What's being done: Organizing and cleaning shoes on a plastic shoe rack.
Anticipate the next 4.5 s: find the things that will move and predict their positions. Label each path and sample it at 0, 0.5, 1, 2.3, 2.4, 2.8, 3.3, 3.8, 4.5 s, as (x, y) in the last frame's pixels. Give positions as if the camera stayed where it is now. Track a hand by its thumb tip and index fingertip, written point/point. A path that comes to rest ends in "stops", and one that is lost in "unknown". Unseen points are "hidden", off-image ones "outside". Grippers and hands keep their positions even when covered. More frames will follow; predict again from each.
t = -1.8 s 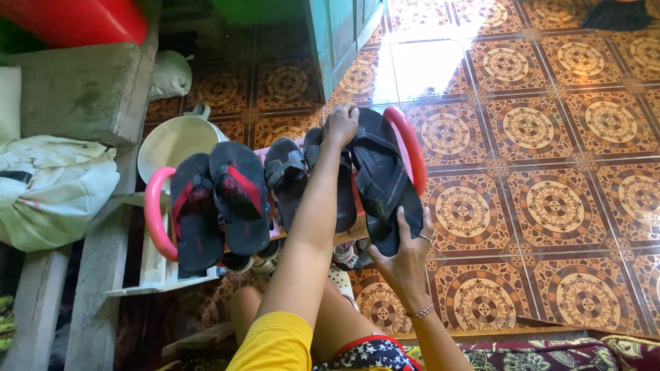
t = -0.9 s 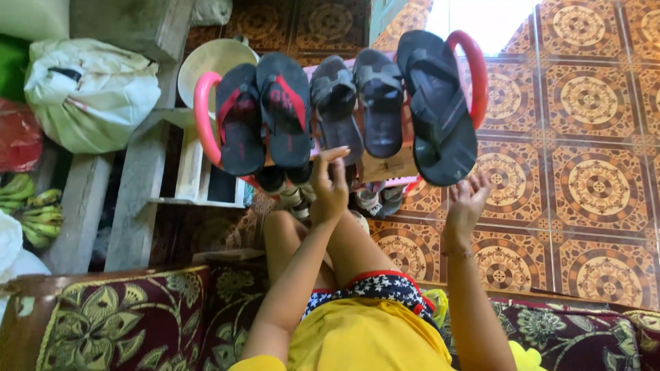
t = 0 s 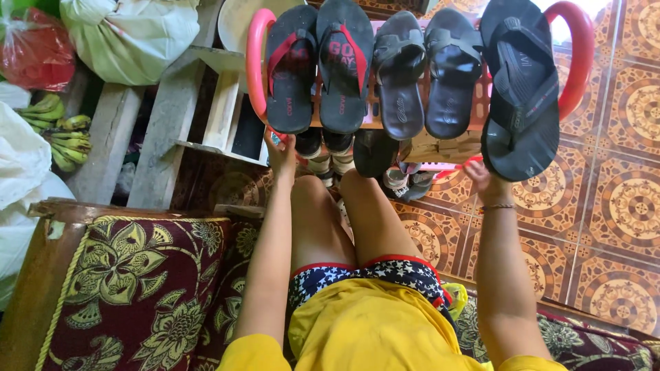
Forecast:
plain dark sandal: (374, 150) (374, 150) (363, 160) (364, 150) (364, 150) (364, 150) (364, 150) (366, 151) (373, 145)
small black shoe: (307, 142) (298, 149) (296, 150) (296, 150) (296, 150) (296, 150) (296, 150) (296, 150) (313, 141)
left hand: (293, 132)/(270, 120) (311, 151)/(285, 147) (339, 151)/(332, 133) (406, 144)/(401, 145) (410, 143)/(406, 141) (429, 141)/(426, 142) (426, 143)/(418, 129) (334, 145)/(318, 132) (342, 151)/(338, 135)
right hand: (498, 148)/(486, 152) (439, 180)/(438, 178) (363, 180)/(362, 174) (464, 141)/(463, 141) (468, 143)/(467, 141) (485, 143)/(497, 136) (464, 154)/(468, 149) (374, 166)/(376, 163) (381, 165)/(386, 157)

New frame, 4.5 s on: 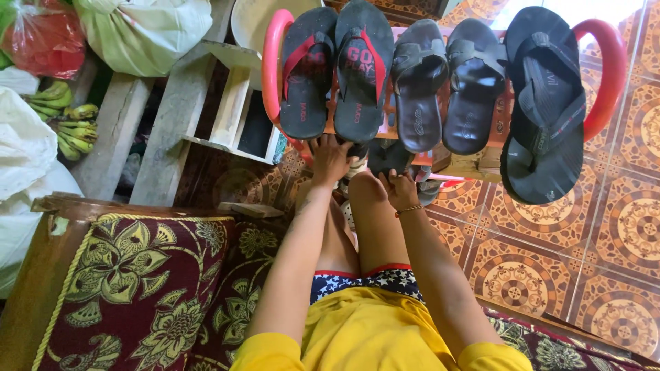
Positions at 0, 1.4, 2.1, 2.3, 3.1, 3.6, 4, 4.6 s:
black flip-flop with red straps: (363, 70) (363, 70) (363, 70) (363, 70) (363, 70) (397, 134) (391, 138) (400, 142)
black flip-flop with red straps: (307, 73) (307, 73) (307, 73) (307, 73) (307, 73) (340, 141) (337, 145) (347, 150)
plain dark sandal: (390, 158) outside stops
small black shoe: (326, 146) (332, 165) (332, 165) (332, 165) (332, 165) hidden hidden hidden
small black shoe: (357, 150) (445, 280) stops
left hand: (354, 158)/(351, 142) (322, 183)/(324, 178) (354, 179)/(345, 152) (360, 177)/(350, 150) (352, 170)/(358, 151) (361, 183)/(365, 157) (359, 179)/(361, 155) (369, 180)/(370, 153)
right hand: (391, 174)/(397, 166) (403, 196)/(400, 194) (456, 179)/(463, 169) (462, 175)/(466, 171) (432, 160)/(428, 146) (367, 179)/(392, 142) (368, 177)/(394, 151) (396, 168)/(410, 152)

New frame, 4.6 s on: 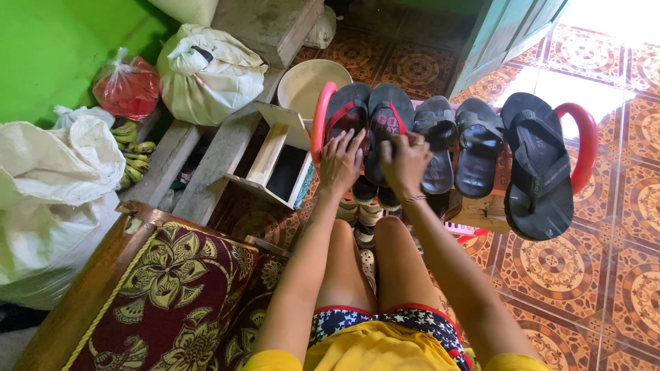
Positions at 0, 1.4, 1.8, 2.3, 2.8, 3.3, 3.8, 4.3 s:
black flip-flop with red straps: (389, 129) (414, 114) (418, 98) (437, 67) (410, 109) (395, 127) (393, 124) (397, 122)
black flip-flop with red straps: (345, 127) (365, 113) (357, 116) (353, 125) (360, 127) (355, 128) (352, 125) (356, 121)
left hand: (360, 151)/(362, 129) (380, 129)/(377, 113) (377, 134)/(377, 121) (391, 77)/(404, 89) (355, 105)/(352, 95) (358, 141)/(360, 125) (358, 153)/(355, 134) (356, 166)/(364, 140)
right hand: (383, 146)/(396, 135) (395, 150)/(413, 123) (416, 125)/(422, 115) (450, 96)/(454, 92) (401, 140)/(409, 119) (376, 169)/(379, 146) (369, 175)/(374, 150) (376, 167)/(378, 148)

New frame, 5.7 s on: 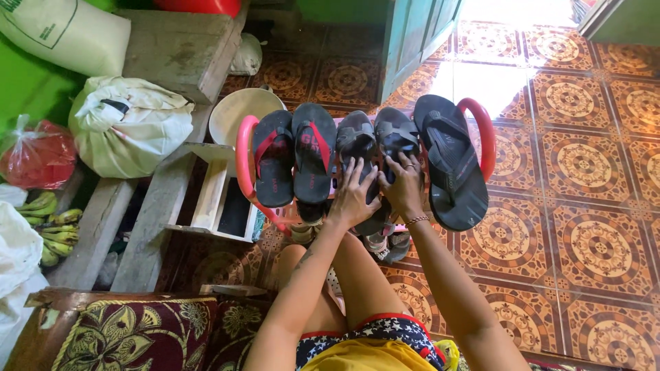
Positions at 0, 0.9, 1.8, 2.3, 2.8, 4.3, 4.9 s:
large black flip-flops: (451, 163) (449, 152) (447, 152) (450, 147) (465, 164) stops
left hand: (380, 199)/(376, 166) (419, 119)/(423, 102) (428, 88)/(422, 77) (435, 90)/(424, 72) (391, 126)/(393, 114) (389, 205)/(377, 176) (390, 203)/(377, 173)
right hand: (380, 173)/(388, 156) (440, 201)/(462, 174) (443, 209)/(471, 184) (442, 209)/(469, 178) (440, 195)/(445, 171) (391, 174)/(405, 159) (403, 173)/(404, 161)

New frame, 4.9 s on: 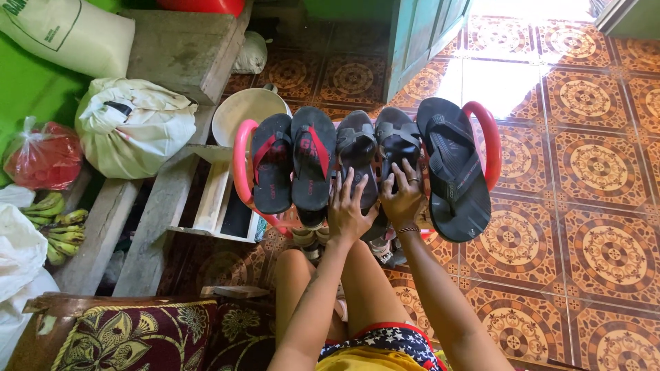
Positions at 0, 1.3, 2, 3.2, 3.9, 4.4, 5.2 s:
left hand: (378, 203)/(365, 173) (379, 203)/(363, 174) (379, 202)/(363, 174) (379, 204)/(364, 178) (377, 203)/(362, 176) (338, 178)/(333, 164) (333, 180)/(325, 157)

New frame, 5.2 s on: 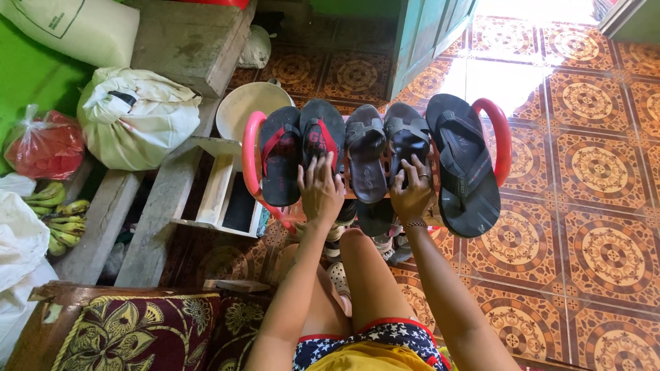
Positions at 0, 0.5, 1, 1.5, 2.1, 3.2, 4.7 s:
left hand: (337, 175)/(330, 152) (343, 176)/(343, 146) (345, 177)/(347, 149) (346, 178)/(350, 150) (349, 178)/(352, 152) stops

